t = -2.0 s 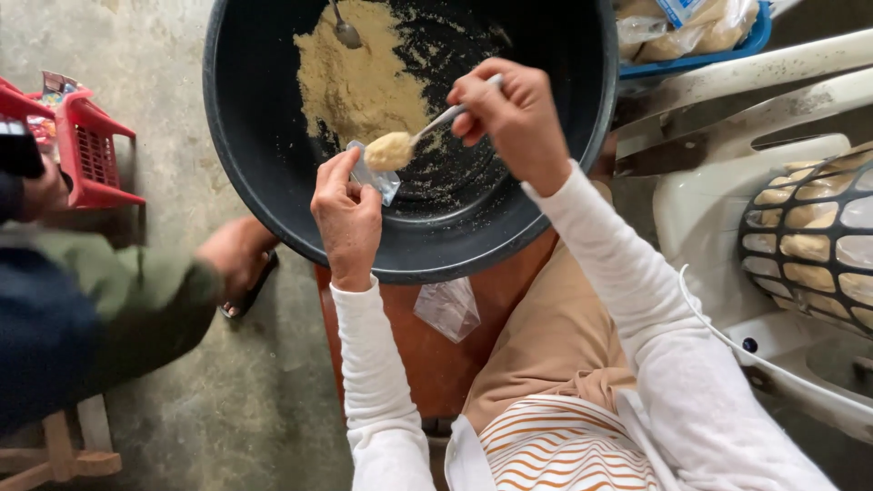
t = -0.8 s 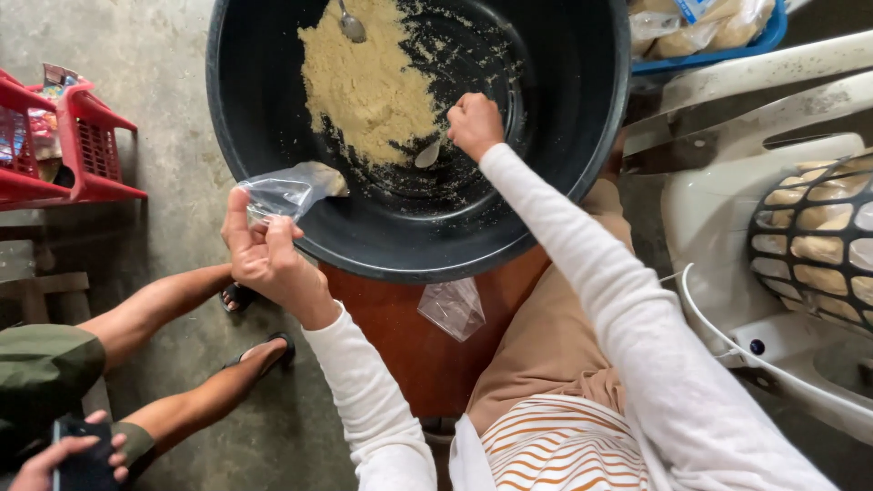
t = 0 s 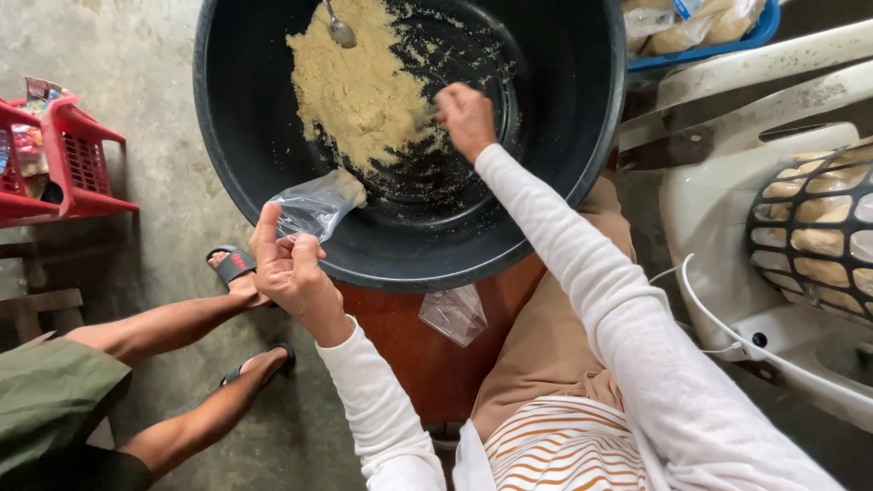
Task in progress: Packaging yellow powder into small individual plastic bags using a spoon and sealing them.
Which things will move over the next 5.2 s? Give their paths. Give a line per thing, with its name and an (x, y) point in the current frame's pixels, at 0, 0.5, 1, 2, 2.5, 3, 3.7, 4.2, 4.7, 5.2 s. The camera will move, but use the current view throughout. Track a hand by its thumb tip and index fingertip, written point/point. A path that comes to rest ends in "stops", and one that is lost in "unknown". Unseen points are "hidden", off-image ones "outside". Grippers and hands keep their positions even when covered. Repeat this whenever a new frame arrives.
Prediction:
metal spoon: (431, 113) (391, 125) (439, 133) (445, 124) (372, 174) (461, 152) (432, 166) (426, 169) (396, 178) (416, 160)
clear plastic bag with yellow powder: (316, 205) (345, 210) (344, 211) (370, 175) (358, 171) (340, 190) (342, 226) (341, 237) (333, 240) (334, 231)
left hand: (301, 237)/(274, 207) (334, 243)/(308, 217) (337, 244)/(309, 223) (358, 192)/(344, 162) (358, 190)/(342, 151) (321, 205)/(302, 172) (320, 251)/(288, 223) (318, 270)/(281, 243) (309, 280)/(271, 256) (313, 268)/(278, 244)
right hand: (445, 93)/(438, 101) (402, 135)/(398, 130) (460, 104)/(458, 116) (486, 90)/(473, 96) (386, 178)/(383, 176) (492, 156)/(481, 156) (454, 140)/(448, 148) (450, 137)/(444, 147) (419, 155)/(414, 160) (441, 143)/(439, 146)

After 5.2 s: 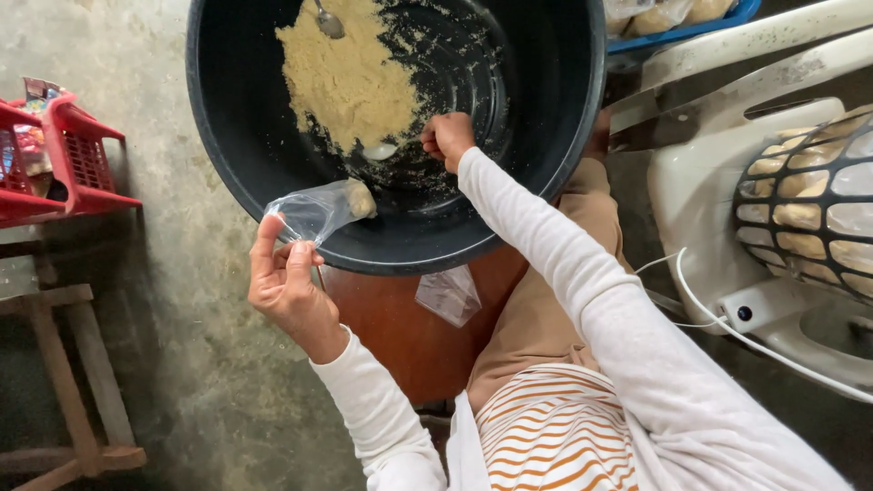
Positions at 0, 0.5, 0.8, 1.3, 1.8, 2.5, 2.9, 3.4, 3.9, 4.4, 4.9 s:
metal spoon: (404, 143) (414, 116) (400, 116) (412, 109) (356, 166) (468, 171) (488, 171) (495, 178) (443, 161) (425, 146) (414, 135)
clear plastic bag with yellow powder: (321, 209) (325, 208) (338, 191) (350, 177) (347, 178) (358, 196) (389, 190) (381, 206) (378, 211) (377, 212) (371, 202)
left hand: (302, 243)/(268, 222) (307, 238)/(272, 214) (324, 212)/(296, 188) (338, 188)/(326, 163) (341, 192)/(315, 161) (332, 209)/(298, 176) (364, 212)/(335, 172) (354, 221)/(323, 188) (362, 233)/(330, 210) (360, 245)/(333, 221) (352, 235)/(326, 212)
right hand: (428, 126)/(426, 129) (430, 98)/(425, 101) (417, 100)/(412, 103) (442, 79)/(431, 94) (357, 162)/(365, 163) (493, 167)/(482, 165) (504, 178)/(499, 172) (499, 178)/(499, 175) (459, 141)/(454, 147) (448, 124)/(442, 130) (434, 117)/(431, 122)

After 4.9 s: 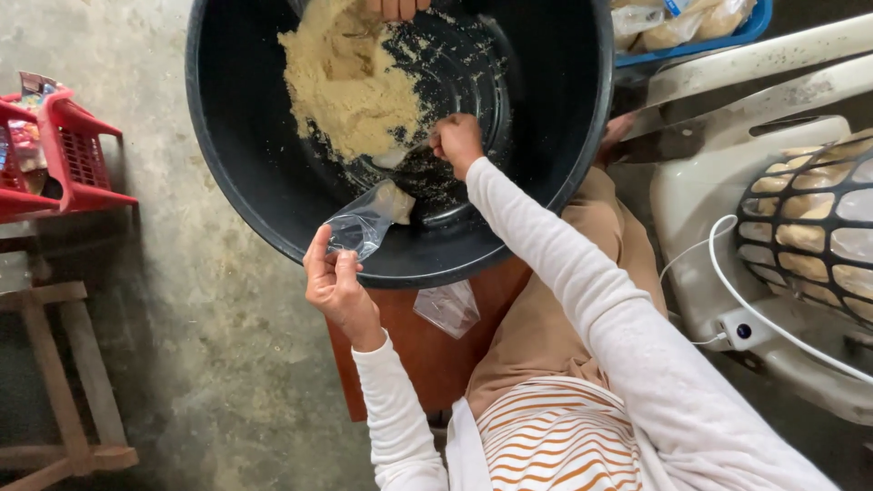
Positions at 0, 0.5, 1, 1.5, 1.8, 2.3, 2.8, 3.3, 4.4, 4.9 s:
metal spoon: (413, 146) (400, 126) (429, 134) (476, 201) (437, 253) (549, 239) (515, 228) (500, 221) (500, 219) (680, 383)
clear plastic bag with yellow powder: (368, 220) (370, 213) (383, 198) (396, 202) (383, 198) (369, 237) (384, 279) (391, 286) (394, 272) (416, 253)
left hand: (347, 253)/(322, 229) (353, 241)/(330, 218) (368, 210)/(352, 190) (379, 196)/(364, 173) (373, 207)/(350, 184) (348, 256)/(318, 237) (372, 313)/(343, 296) (381, 318)/(353, 300) (382, 294)/(351, 273) (393, 278)/(372, 254)
right hand: (435, 128)/(431, 133) (409, 115)/(407, 115) (446, 108)/(439, 111) (441, 124)/(439, 142) (398, 201)/(399, 198) (510, 182)/(502, 180) (488, 215)/(491, 209) (490, 212)/(492, 216) (478, 215)/(483, 212) (408, 232)/(419, 229)

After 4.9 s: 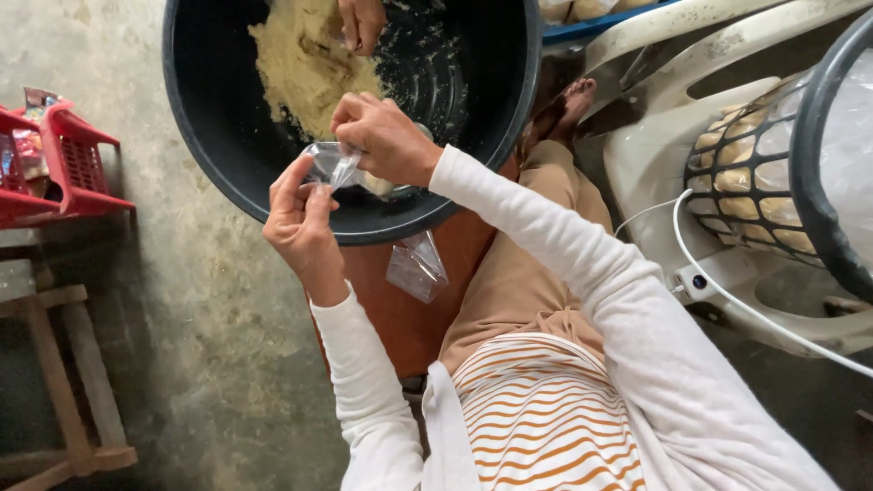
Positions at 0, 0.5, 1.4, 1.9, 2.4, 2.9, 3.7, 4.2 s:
clear plastic bag with yellow powder: (346, 168) (373, 123) (366, 179) (355, 179) (345, 168) (365, 168) (412, 128) (415, 111)
left hand: (321, 183)/(301, 160) (343, 179)/(342, 172) (345, 165)/(362, 152) (318, 178)/(331, 158) (298, 162)/(314, 143) (315, 163)/(330, 144) (430, 156)/(433, 163) (429, 129)/(445, 139)
right hand: (344, 156)/(351, 150) (353, 108)/(368, 106) (407, 185)/(411, 152) (417, 178)/(413, 131) (399, 197)/(392, 157) (414, 162)/(421, 146) (395, 122)/(398, 121) (670, 333)/(653, 338)

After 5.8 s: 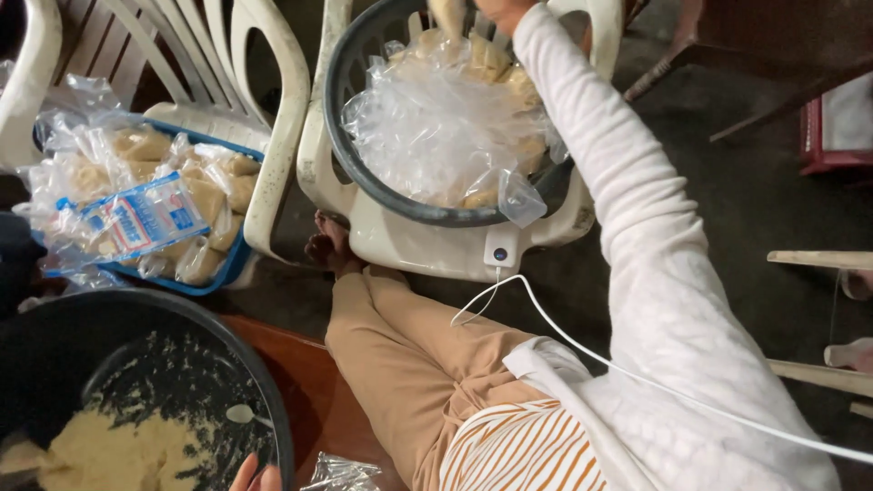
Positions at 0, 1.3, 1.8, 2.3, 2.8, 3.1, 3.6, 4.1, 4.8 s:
clear plastic bag with yellow powder: (449, 16) (407, 21) (455, 69) (413, 35) (406, 73) hidden hidden hidden hidden
left hand: (285, 440)/(267, 430) (449, 178)/(431, 192) (378, 117)/(371, 74) (417, 146)/(421, 141) (412, 163)/(420, 145) (285, 347)/(280, 321) outside (376, 486)/(349, 488) outside
right hand: (400, 6)/(388, 7) (403, 31)/(399, 36) (453, 94)/(463, 102) (388, 29)/(400, 33) (391, 96)/(382, 78) (490, 101)/(485, 85) outside (339, 477)/(332, 478) (350, 477)/(342, 477)

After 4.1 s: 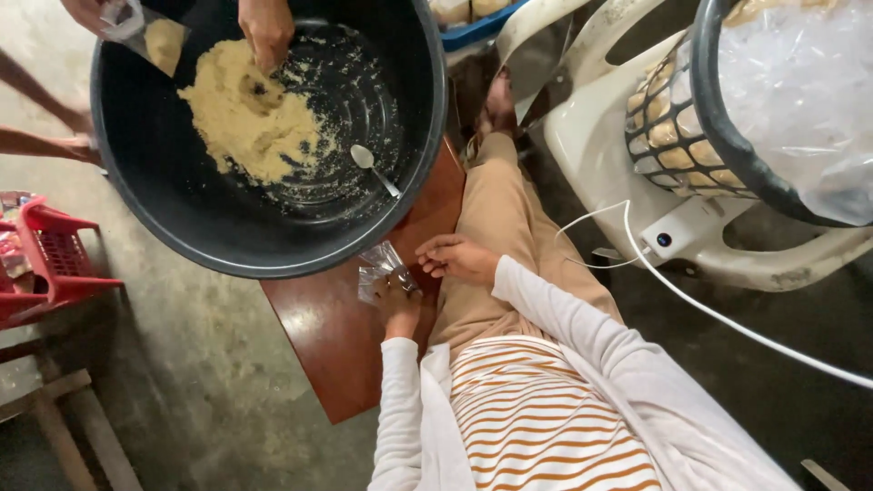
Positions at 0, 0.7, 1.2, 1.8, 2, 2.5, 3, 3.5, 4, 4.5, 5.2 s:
empty clear plastic bag: (385, 274) (387, 275) (390, 270) (408, 275) (406, 299) (398, 288) (410, 283) (422, 272) (425, 269) (416, 287) (427, 250)
left hand: (418, 293)/(397, 275) (408, 301)/(392, 294) (397, 288)/(396, 280) (403, 316)/(400, 299) (395, 295)/(389, 271) (349, 283)/(345, 278) (392, 291)/(384, 288) (404, 291)/(403, 286) (415, 306)/(409, 299) (382, 301)/(384, 301) (338, 302)/(333, 295)
right hand: (427, 255)/(418, 251) (435, 262)/(425, 257) (430, 261)/(421, 251) (413, 273)/(406, 270) (408, 298)/(398, 298) (435, 254)/(427, 249) (418, 262)/(411, 254) (417, 265)/(409, 261) (430, 244)/(426, 241) (431, 252)/(427, 247) (487, 181)/(488, 174)

